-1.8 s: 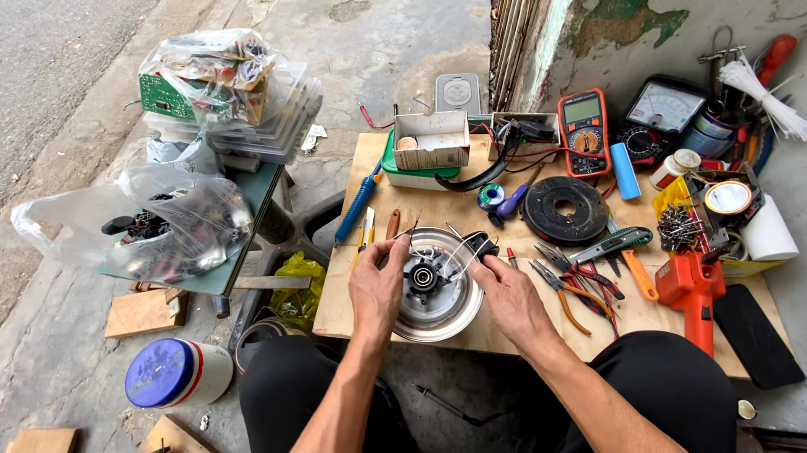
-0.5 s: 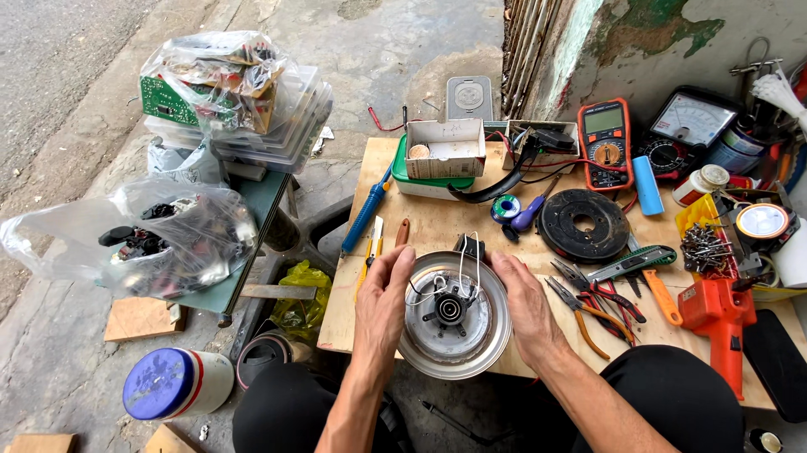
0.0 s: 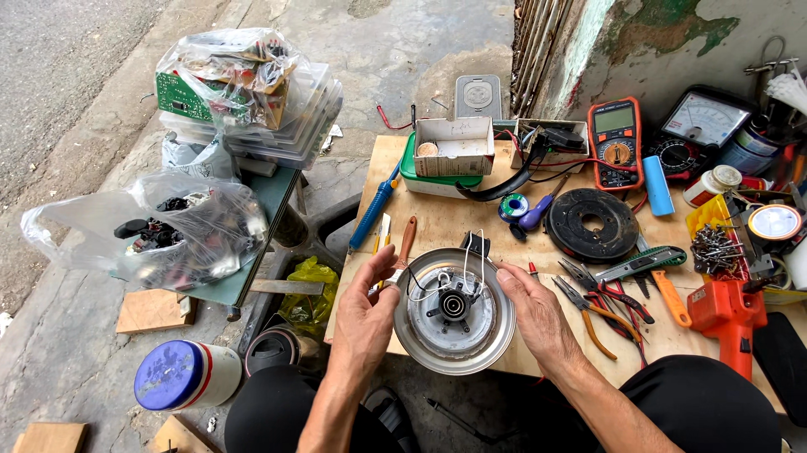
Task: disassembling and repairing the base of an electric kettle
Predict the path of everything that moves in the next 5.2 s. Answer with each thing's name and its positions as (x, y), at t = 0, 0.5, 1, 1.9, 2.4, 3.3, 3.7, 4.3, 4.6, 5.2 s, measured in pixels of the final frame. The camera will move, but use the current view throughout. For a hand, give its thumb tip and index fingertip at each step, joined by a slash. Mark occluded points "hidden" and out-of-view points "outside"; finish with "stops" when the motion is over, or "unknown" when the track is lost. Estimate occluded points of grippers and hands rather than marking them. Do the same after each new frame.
stainless steel kettle body: (453, 311) (444, 306) (433, 298) (440, 303) (408, 350) stops
round black plastic kettle base cover: (593, 225) (590, 221) (592, 216) (605, 258) (606, 245) (637, 316) (632, 312) (629, 317) (481, 311) (374, 282)
left hand: (392, 290)/(393, 247) (405, 259)/(414, 257) (372, 251)/(380, 241) (353, 262)/(380, 251) (548, 309)/(539, 266) (652, 398)/(670, 381) (642, 389)/(657, 379) (627, 378)/(622, 367) (394, 292)/(421, 293) (328, 258)/(350, 245)
right hand: (502, 273)/(495, 264) (552, 248)/(567, 232) (563, 245)/(586, 214) (678, 229)/(617, 221) (654, 230)/(618, 215) (763, 239)/(641, 231) (756, 241)/(642, 236) (718, 250)/(644, 249) (553, 285)/(535, 260) (429, 237)/(429, 239)

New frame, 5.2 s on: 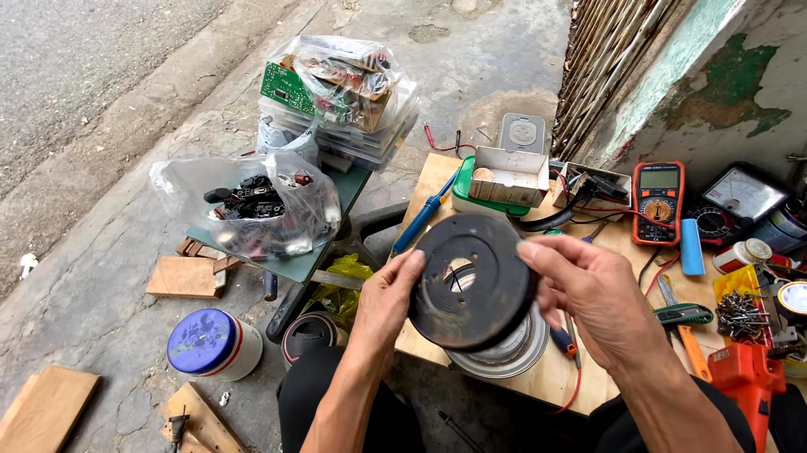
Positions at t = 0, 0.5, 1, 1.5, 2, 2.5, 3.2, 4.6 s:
stainless steel kettle body: (504, 347) (504, 347) (504, 347) (504, 347) (504, 347) (504, 347) (504, 347) (498, 326)
round black plastic kettle base cover: (469, 281) (389, 259) (416, 262) (437, 268) (459, 279) (489, 294) (493, 293) (593, 279)
left hand: (421, 253)/(429, 246) (410, 288)/(427, 281) (415, 283)/(421, 288) (423, 280)/(422, 288) (425, 272)/(433, 277) (439, 277)/(442, 280) (448, 282)/(445, 259) (455, 279)/(443, 259)
right hand: (524, 251)/(517, 252) (453, 282)/(456, 275) (449, 282)/(445, 275) (449, 284)/(448, 283) (461, 282)/(463, 288) (462, 281)/(469, 272) (482, 295)/(494, 262) (588, 328)/(589, 283)

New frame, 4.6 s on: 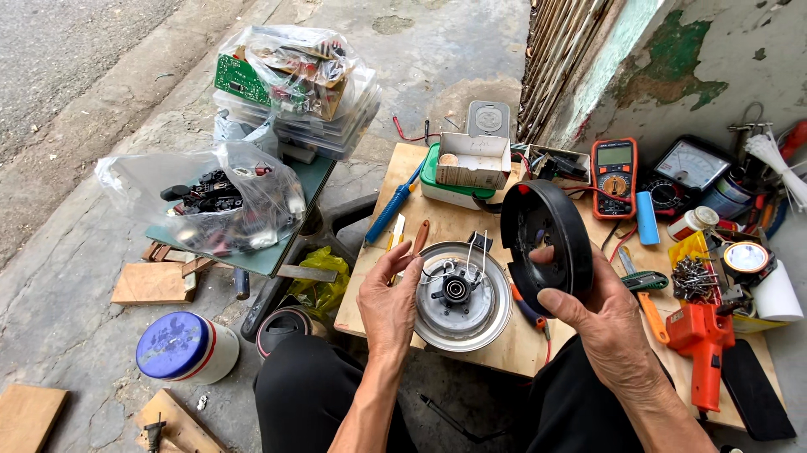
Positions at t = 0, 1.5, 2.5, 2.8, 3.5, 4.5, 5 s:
stainless steel kettle body: (456, 297) (457, 261) (490, 240) (515, 230) (546, 229) (514, 213) (498, 207)
round black plastic kettle base cover: (546, 248) (571, 246) (544, 199) (566, 190) (581, 191) (513, 181) (521, 173)
left hand: (421, 260)/(410, 242) (529, 240)/(520, 239) (523, 188)/(524, 183) (546, 187)/(546, 184) (552, 193)/(543, 185) (480, 186)/(472, 185) (475, 172)/(475, 157)
right hand: (543, 294)/(544, 253) (575, 272)/(572, 241) (540, 205)/(546, 183) (569, 193)/(557, 191) (608, 174)/(595, 162) (488, 204)/(488, 198) (504, 184)/(496, 181)

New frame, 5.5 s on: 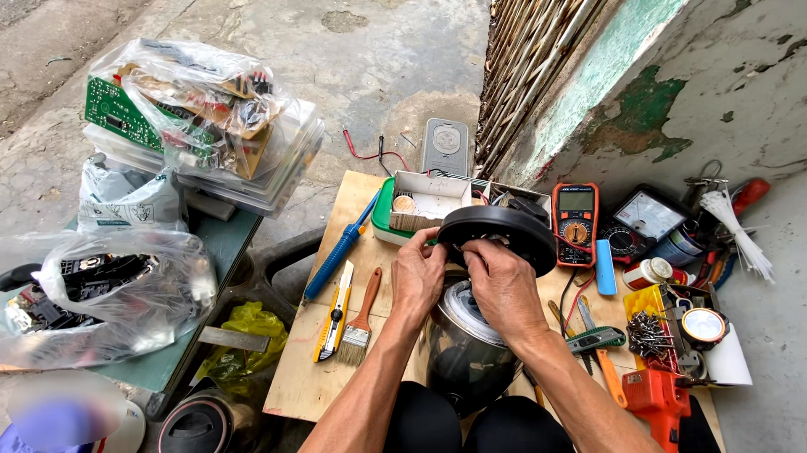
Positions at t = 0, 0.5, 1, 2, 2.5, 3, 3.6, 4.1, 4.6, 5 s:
stainless steel kettle body: (467, 342) (473, 346) (472, 348) (477, 352) (482, 353) stops
round black plastic kettle base cover: (497, 240) (493, 240) (504, 242) (519, 264) (533, 251) (535, 260) (536, 250) (535, 256) (538, 265) (545, 271)
left hand: (443, 243)/(448, 230) (439, 260)/(450, 252) (448, 261)/(454, 249) (455, 268)/(463, 238) (473, 278)/(480, 258) (471, 278)/(481, 261) (476, 274)/(483, 255) (475, 280)/(485, 267) (475, 273)/(485, 268) (479, 272)/(486, 266)
right hand: (467, 255)/(459, 248) (465, 261)/(459, 260) (466, 262)/(460, 257) (478, 267)/(468, 251) (493, 275)/(491, 262) (502, 276)/(492, 267) (502, 276)/(490, 268) (503, 278)/(502, 274) stops

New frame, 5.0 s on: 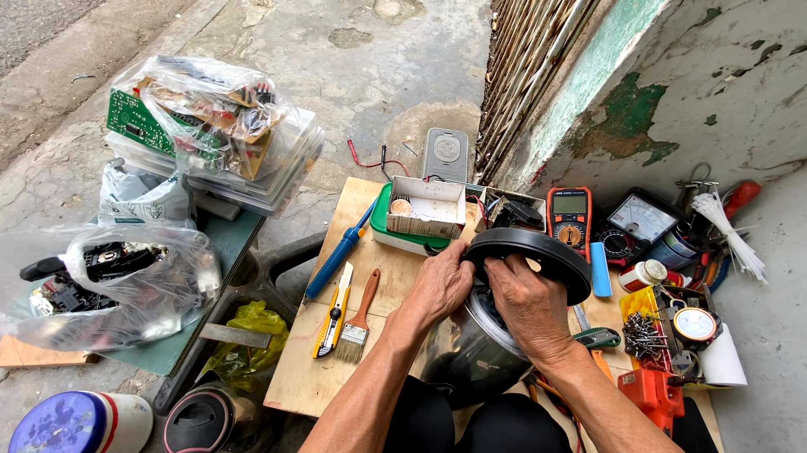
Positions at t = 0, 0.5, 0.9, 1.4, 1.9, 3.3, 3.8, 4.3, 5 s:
stainless steel kettle body: (473, 344) (475, 343) (483, 345) (486, 347) (498, 349) (500, 352) (498, 351) (501, 351) (494, 359)
round black plastic kettle base cover: (528, 262) (533, 263) (521, 265) (523, 261) (552, 270) (551, 273) (552, 273) (550, 281) (519, 295)
left hand: (467, 264)/(475, 259) (474, 267)/(480, 270) (464, 267)/(481, 275) (479, 255)/(483, 250) (502, 270)/(499, 260) (503, 269)/(501, 267) (487, 276)/(502, 265) (471, 300)/(498, 265) (459, 309)/(470, 268)
right hand: (490, 263)/(486, 265) (490, 263)/(485, 268) (577, 305)/(581, 290) (530, 264)/(543, 253) (562, 270)/(578, 255) (558, 275)/(573, 261) (559, 276)/(572, 271) (560, 293)/(568, 285) (545, 309)/(541, 290)

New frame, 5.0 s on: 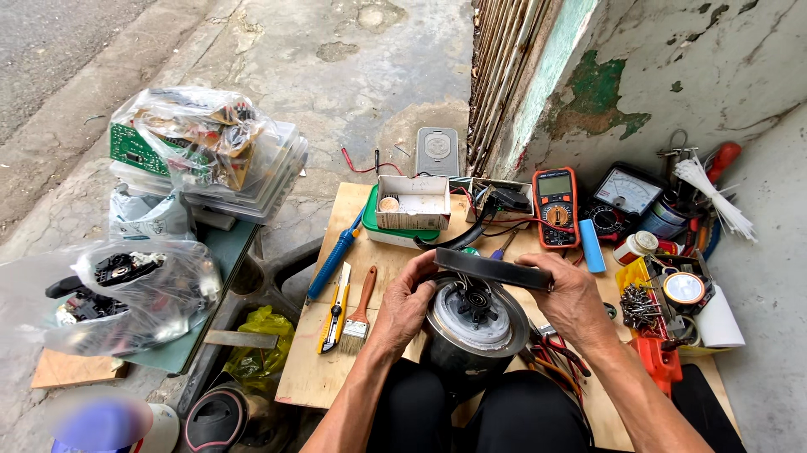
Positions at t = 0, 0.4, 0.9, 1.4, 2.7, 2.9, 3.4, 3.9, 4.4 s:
stainless steel kettle body: (473, 330) (463, 343) (454, 386) (447, 385) (457, 398) (457, 397) (461, 399) (460, 394) (455, 380)
round black plastic kettle base cover: (493, 269) (478, 294) (451, 345) (448, 373) (458, 380) stops
left hand: (437, 287)/(445, 248) (427, 291)/(435, 260) (421, 331)/(401, 308) (406, 358)/(392, 328) (402, 386)/(395, 351) (403, 387)/(396, 352) (407, 388)/(400, 353) (419, 394)/(403, 358) (426, 398)/(401, 360)
right hand: (521, 280)/(515, 262) (508, 299)/(498, 274) (498, 331)/(476, 299) (512, 339)/(505, 320) (490, 326)/(491, 331) (490, 328)/(489, 329) (495, 329)/(494, 333) (498, 346)/(498, 336) (498, 347)/(500, 333)

